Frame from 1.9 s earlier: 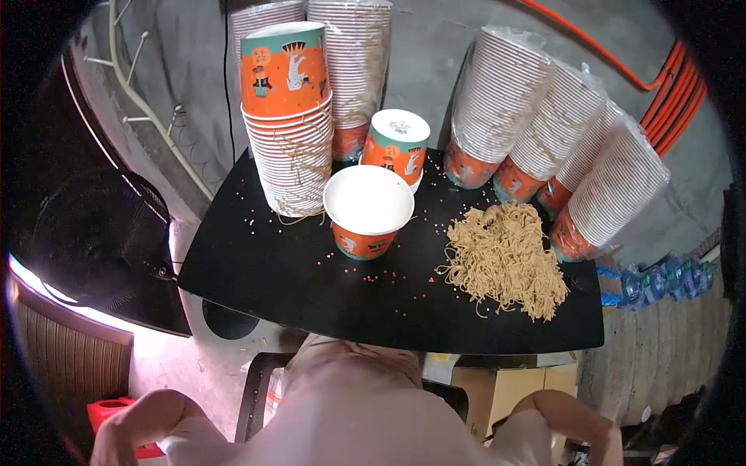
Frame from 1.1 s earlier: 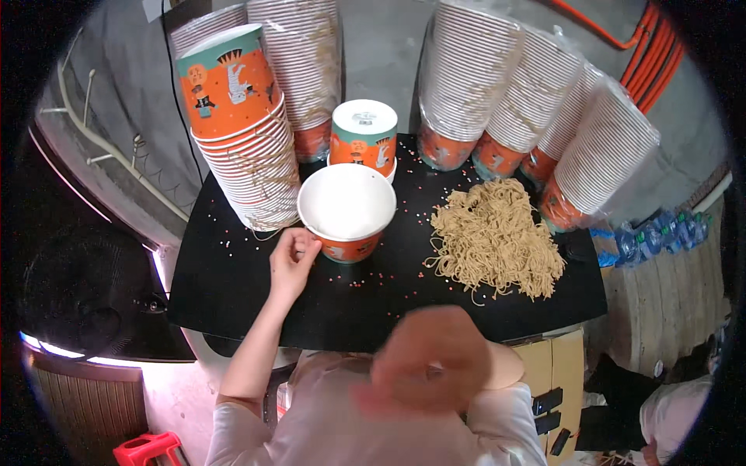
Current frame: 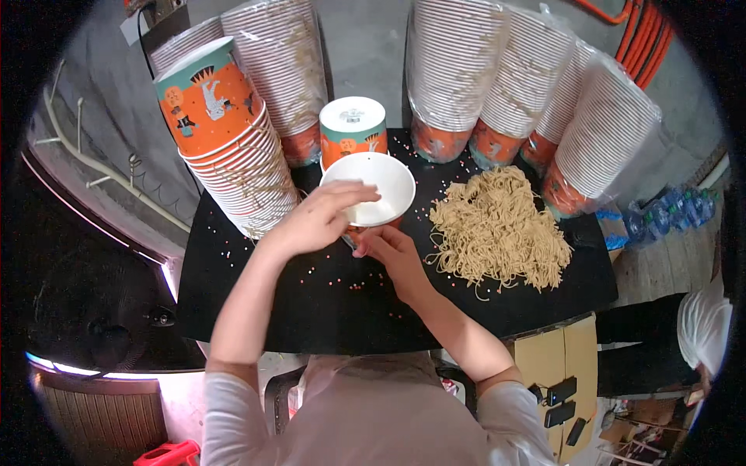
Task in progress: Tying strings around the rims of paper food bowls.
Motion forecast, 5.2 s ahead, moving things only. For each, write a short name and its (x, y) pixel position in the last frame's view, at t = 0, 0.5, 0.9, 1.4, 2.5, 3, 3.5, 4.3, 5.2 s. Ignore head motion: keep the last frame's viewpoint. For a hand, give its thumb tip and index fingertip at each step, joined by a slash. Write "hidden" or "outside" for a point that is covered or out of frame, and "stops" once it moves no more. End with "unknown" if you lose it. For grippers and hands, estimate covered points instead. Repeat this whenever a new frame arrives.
orange and teal paper bowl: (371, 198) (365, 209) (362, 205) (365, 202) (379, 199) (374, 195) (357, 202) (349, 204) (346, 209)
piece of tan twine: (353, 245) (380, 276) (397, 223) (386, 223) (401, 204) (408, 205) (394, 207) (379, 198) (391, 185)
left hand: (343, 208)/(370, 197) (374, 221)/(382, 217) (382, 230)/(384, 225) (372, 222)/(373, 218) (386, 206)/(386, 190) (395, 214)/(402, 202) (391, 217)/(385, 218) (376, 191)/(379, 198) (388, 201)/(388, 194)
right hand: (366, 238)/(358, 241) (391, 230)/(393, 231) (407, 209)/(413, 206) (395, 208)/(398, 207) (416, 193)/(420, 193) (424, 189)/(429, 190) (398, 205)/(400, 200) (387, 198)/(390, 185) (396, 181)/(396, 176)

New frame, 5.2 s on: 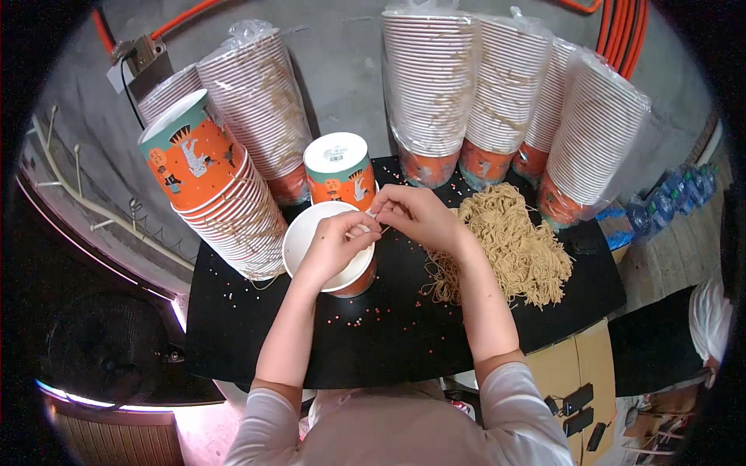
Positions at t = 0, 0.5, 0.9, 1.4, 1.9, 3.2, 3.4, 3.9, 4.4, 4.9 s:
orange and teal paper bowl: (332, 249) (310, 254) (310, 266) (314, 290) (318, 283) (320, 282) (320, 284) (317, 277) stops
piece of tan twine: (375, 221) (366, 226) (349, 229) (342, 243) (351, 242) (346, 241) (349, 238) (347, 236) (348, 234) (349, 228)
left hand: (375, 236)/(374, 229) (352, 224)/(348, 224) (353, 237)/(349, 239) (339, 243)/(342, 243) (342, 245)/(341, 238) (340, 236)/(344, 241) (338, 232)/(346, 238) (332, 230)/(341, 233) (333, 234)/(342, 236) (333, 243)/(345, 234)
right hand: (379, 218)/(378, 212) (384, 230)/(380, 225) (362, 229)/(355, 223) (348, 235)/(349, 232) (353, 237)/(350, 231) (354, 246)/(355, 238) (351, 243)/(353, 235) (350, 238)/(355, 232) (350, 238)/(354, 230) (350, 233)/(353, 226)

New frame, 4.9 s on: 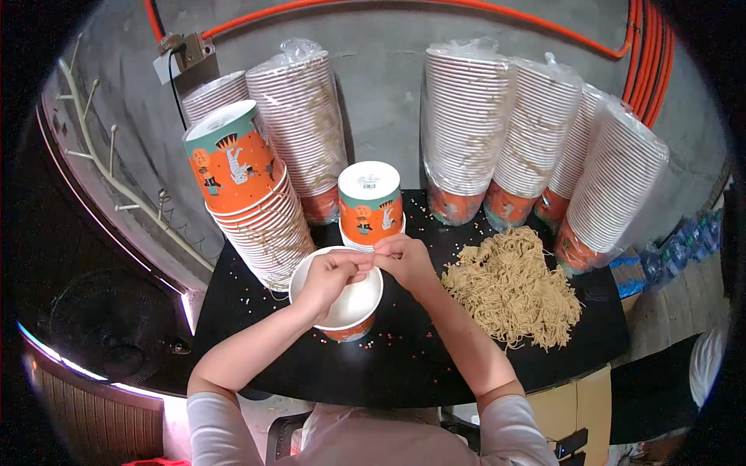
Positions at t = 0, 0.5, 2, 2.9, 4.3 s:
left hand: (358, 266)/(370, 260) (365, 263)/(364, 258) (370, 265)/(373, 259) (384, 272)/(369, 242) (379, 273)/(373, 247)
right hand: (375, 260)/(378, 253) (376, 259)/(376, 254) (382, 271)/(385, 263) (387, 276)/(393, 265) (393, 271)/(394, 263)

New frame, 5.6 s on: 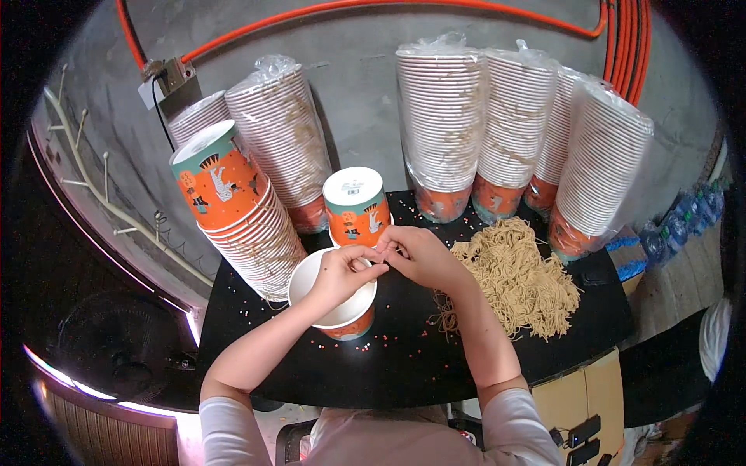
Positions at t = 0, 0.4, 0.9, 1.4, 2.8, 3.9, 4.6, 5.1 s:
piece of tan twine: (384, 259) (384, 251) (387, 254) (383, 255) (455, 258) (452, 258) (417, 279) (397, 287)
left hand: (381, 268)/(379, 264) (378, 273)/(375, 270) (376, 277)/(376, 274) (376, 279)/(374, 274) (379, 281)/(377, 276) (385, 279)/(381, 275) (392, 271)/(388, 244) (388, 293)/(391, 285)
right hand: (386, 253)/(385, 248) (389, 238)/(391, 234) (393, 236)/(395, 231) (387, 249)/(388, 241) (588, 220)/(581, 217) (602, 240)/(623, 215) (503, 266)/(506, 266) (407, 292)/(413, 287)

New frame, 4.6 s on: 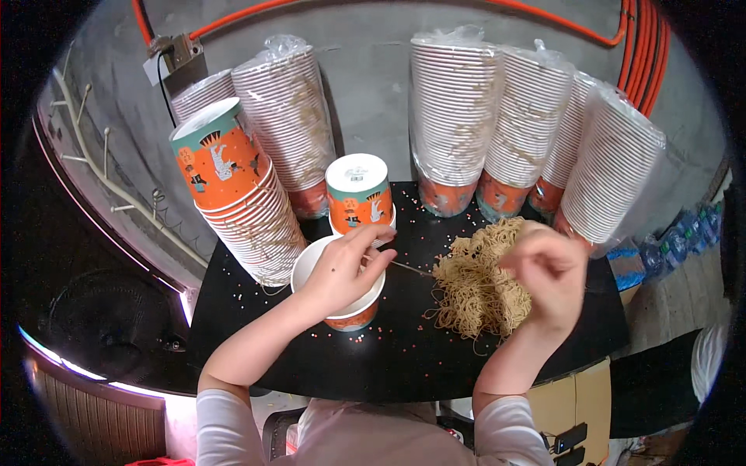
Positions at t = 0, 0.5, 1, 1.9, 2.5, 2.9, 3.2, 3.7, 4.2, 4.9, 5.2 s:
orange and teal paper bowl: (342, 284) (342, 284) (342, 284) (342, 284) (342, 284) (342, 284) (342, 284) (342, 284) (342, 284) (344, 281) (330, 297)
piece of tan twine: (420, 271) (398, 279) (377, 285) (386, 290) (396, 288) (373, 285) (386, 268) (388, 268) (386, 267) (407, 280) (400, 249)
left hand: (393, 262)/(390, 234) (388, 284)/(392, 277) (352, 286)/(351, 273) (434, 366)/(438, 350) (346, 342)/(336, 342) (309, 306)/(302, 289) (328, 317)/(326, 308) (321, 311)/(319, 317) (314, 311)/(313, 317) (303, 298)/(311, 285) (318, 295)/(327, 281)
right hand: (512, 265)/(514, 266) (408, 285)/(415, 280) (381, 290)/(380, 279) (418, 264)/(419, 253) (440, 248)/(443, 238) (367, 287)/(366, 282) (337, 318)/(340, 309) (335, 324)/(339, 313) (336, 323)/(335, 315) (477, 218)/(480, 210) (466, 246)/(463, 240)

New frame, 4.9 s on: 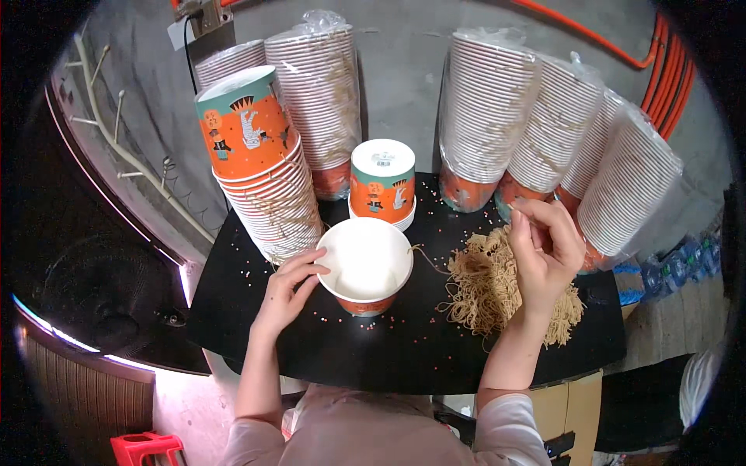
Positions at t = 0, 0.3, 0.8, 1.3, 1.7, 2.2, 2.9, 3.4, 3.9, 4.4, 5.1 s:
orange and teal paper bowl: (365, 267) (354, 282) (402, 295) (386, 272) (383, 274) (375, 261) (384, 257) (386, 255) (397, 254) (401, 263) (420, 260)
piece of tan twine: (441, 270) (442, 238) (411, 253) (403, 240) (402, 241) (400, 240) hidden hidden (393, 241) (410, 257) (435, 281)
left hand: (318, 281)/(328, 268) (339, 278)/(351, 264) (378, 262)/(389, 226) (382, 247)/(387, 214) (385, 245)/(394, 221) (387, 252)/(395, 232) (388, 245)/(394, 228) (387, 246)/(395, 228) (385, 246)/(395, 234) (385, 245)/(392, 232) (413, 283)/(420, 286)
right hand: (514, 216)/(519, 208) (505, 242)/(507, 236) (426, 263)/(424, 249) (413, 251)/(415, 240) (412, 254)/(411, 242) (408, 256)/(412, 246) (405, 247)/(407, 245) (405, 249)/(407, 246) (418, 239)/(414, 229) (396, 251)/(407, 244) (430, 268)/(439, 258)

